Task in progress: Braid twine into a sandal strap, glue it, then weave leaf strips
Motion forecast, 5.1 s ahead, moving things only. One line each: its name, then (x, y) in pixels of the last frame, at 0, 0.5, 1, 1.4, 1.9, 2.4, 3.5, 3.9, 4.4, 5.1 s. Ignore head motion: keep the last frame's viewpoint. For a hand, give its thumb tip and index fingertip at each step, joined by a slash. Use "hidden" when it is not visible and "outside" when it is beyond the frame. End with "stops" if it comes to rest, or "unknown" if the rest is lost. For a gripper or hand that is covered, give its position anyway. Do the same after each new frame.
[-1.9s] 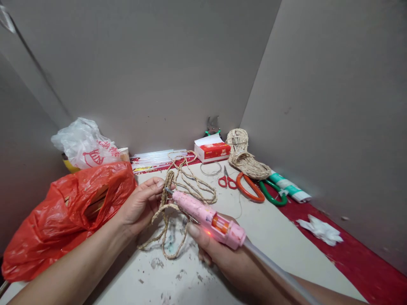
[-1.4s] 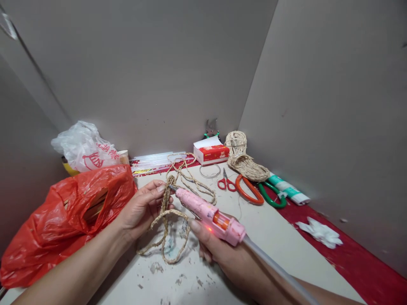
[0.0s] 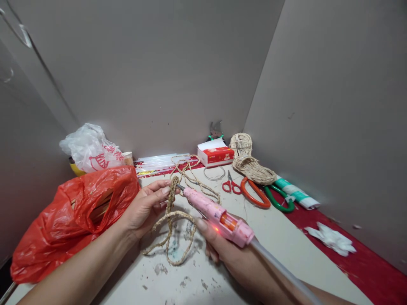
pink hot glue gun: (218, 216) (218, 216) (239, 201) (233, 198) (234, 198) (236, 199) (229, 197) (224, 199) (260, 175) (305, 150)
braided twine strap: (171, 197) (172, 199) (177, 206) (188, 223) (194, 228) (194, 229) (187, 220) (193, 232) (210, 207) (231, 174)
left hand: (172, 190)/(173, 184) (174, 193)/(174, 189) (176, 199)/(177, 186) (188, 215)/(195, 198) (191, 222)/(201, 206) (188, 219)/(198, 221) (187, 212)/(195, 220) (195, 222)/(206, 236) (194, 236)/(203, 237) (130, 166)/(135, 167)
right hand: (196, 220)/(191, 201) (196, 219)/(191, 197) (209, 207)/(214, 223) (205, 214)/(212, 213) (205, 215)/(203, 215) (206, 216)/(208, 213) (203, 206)/(202, 204) (199, 215)/(195, 211) (223, 193)/(222, 188) (253, 162)/(264, 158)

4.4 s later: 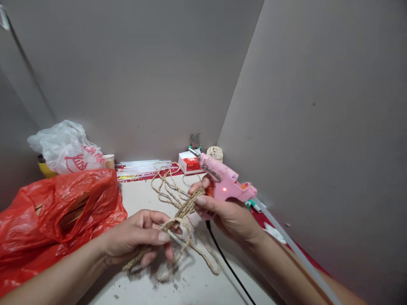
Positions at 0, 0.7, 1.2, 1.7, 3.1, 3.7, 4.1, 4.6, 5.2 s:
pink hot glue gun: (224, 182) (253, 165) (220, 195) (215, 195) (218, 196) (193, 214) (189, 214) stops
braided twine strap: (185, 209) (204, 181) (180, 220) (174, 213) (165, 207) (150, 194) (151, 196) (151, 202) (152, 201)
left hand: (170, 237)/(178, 237) (113, 169)/(117, 171) (153, 197)/(151, 219) (168, 224)/(173, 213) (164, 214)/(162, 209) (157, 200)/(146, 197) (152, 194)/(147, 196) (153, 197)/(150, 197) (153, 198)/(150, 195)
right hand: (196, 197)/(196, 193) (220, 171)/(228, 169) (188, 211)/(186, 206) (186, 207)/(184, 203) (191, 201)/(191, 195) (175, 221)/(173, 219) (172, 224)/(167, 208) (173, 226)/(169, 212) (172, 222)/(164, 202)

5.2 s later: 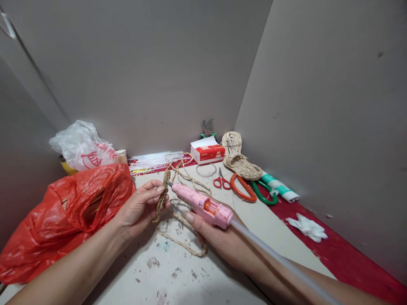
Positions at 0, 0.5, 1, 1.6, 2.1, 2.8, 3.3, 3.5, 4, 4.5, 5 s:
pink hot glue gun: (202, 205) (200, 205) (200, 208) (200, 211) (199, 214) (198, 216) (197, 218) (195, 220) (208, 186) (215, 188) (229, 189)
braided twine strap: (163, 193) (162, 194) (161, 193) (160, 191) (158, 189) (156, 187) (155, 185) (153, 184) (152, 185) (163, 198) (180, 216)
left hand: (165, 190)/(162, 188) (164, 190)/(162, 184) (163, 188)/(162, 181) (161, 187)/(163, 179) (160, 185)/(160, 178) (160, 182)/(158, 176) (157, 180)/(154, 174) (154, 178)/(151, 172) (152, 181)/(151, 172) (162, 195)/(164, 182) (181, 215)/(178, 210)
right hand: (185, 215)/(176, 194) (185, 216)/(175, 198) (186, 218)/(176, 210) (185, 221)/(175, 212) (184, 224)/(176, 221) unknown

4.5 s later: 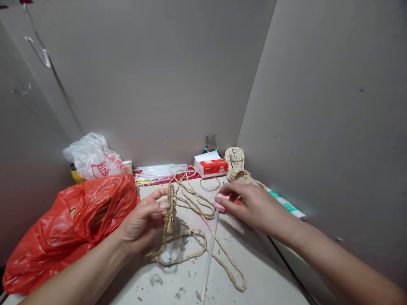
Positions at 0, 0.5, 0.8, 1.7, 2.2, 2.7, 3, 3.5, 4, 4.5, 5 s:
pink hot glue gun: (220, 202) (234, 204) stops
braided twine strap: (170, 210) (186, 230) (189, 234) (190, 235) (191, 231) (194, 222) (193, 226) (186, 218) (196, 222) (199, 226) (199, 222)
left hand: (170, 207)/(171, 194) (188, 228)/(184, 223) (190, 231)/(188, 227) (191, 226)/(184, 229) (191, 224)/(185, 229) (190, 237)/(194, 227) (191, 240)/(197, 231) (182, 228)/(189, 219) (187, 231)/(187, 220) (190, 226)/(192, 230) (189, 234)/(197, 231)
right hand: (219, 201)/(223, 204) (194, 226)/(194, 222) (193, 233)/(194, 229) (189, 236)/(194, 233) (191, 231)/(196, 231) (193, 225)/(197, 227) (193, 225)/(196, 226) (191, 233)/(190, 208) (198, 226)/(198, 215) (205, 224)/(201, 213) (202, 224)/(204, 216)

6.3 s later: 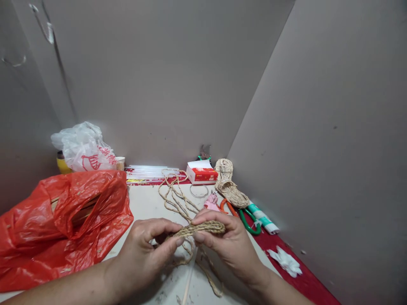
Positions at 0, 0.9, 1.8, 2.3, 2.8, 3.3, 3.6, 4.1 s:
pink hot glue gun: (213, 204) (213, 204) (210, 211) (236, 205) (208, 212) (196, 208) (200, 203) (204, 213)
braided twine strap: (198, 230) (189, 229) (161, 209) (163, 204) (164, 210) (170, 219) (172, 219) (158, 203)
left hand: (181, 239)/(187, 239) (178, 230)/(179, 221) (162, 205)/(161, 205) (166, 204)/(168, 199) (168, 211)/(165, 209) (173, 215)/(166, 214) (174, 214)/(169, 215) (160, 197)/(151, 199)
right hand: (192, 235)/(193, 227) (186, 234)/(184, 224) (226, 222)/(217, 214) (244, 217)/(237, 196) (185, 218)/(188, 221) (175, 217)/(177, 222) (180, 217)/(181, 216) (187, 218)/(184, 229)

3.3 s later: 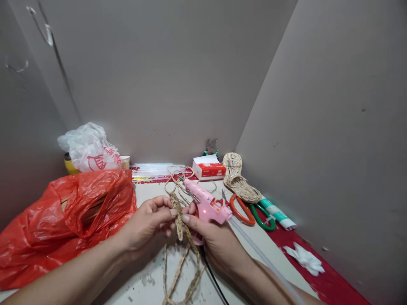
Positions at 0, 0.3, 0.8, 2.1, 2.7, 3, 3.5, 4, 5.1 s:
pink hot glue gun: (205, 205) (209, 199) (215, 210) (211, 214) (209, 215) (209, 215) (210, 215) (212, 215) (218, 215)
braided twine strap: (178, 217) (179, 217) (164, 201) (166, 197) (161, 192) (161, 191) (160, 190) (161, 190) (176, 227)
left hand: (181, 212)/(174, 212) (182, 212)/(176, 212) (167, 195)/(158, 197) (164, 194)/(160, 197) (160, 189)/(155, 191) (159, 188)/(153, 189) (159, 187)/(153, 190) (160, 187)/(154, 189) (166, 218)/(166, 231)
right hand: (183, 215)/(186, 219) (188, 214)/(189, 214) (196, 215)/(193, 227) (188, 221)/(175, 212) (188, 221)/(176, 208) unknown

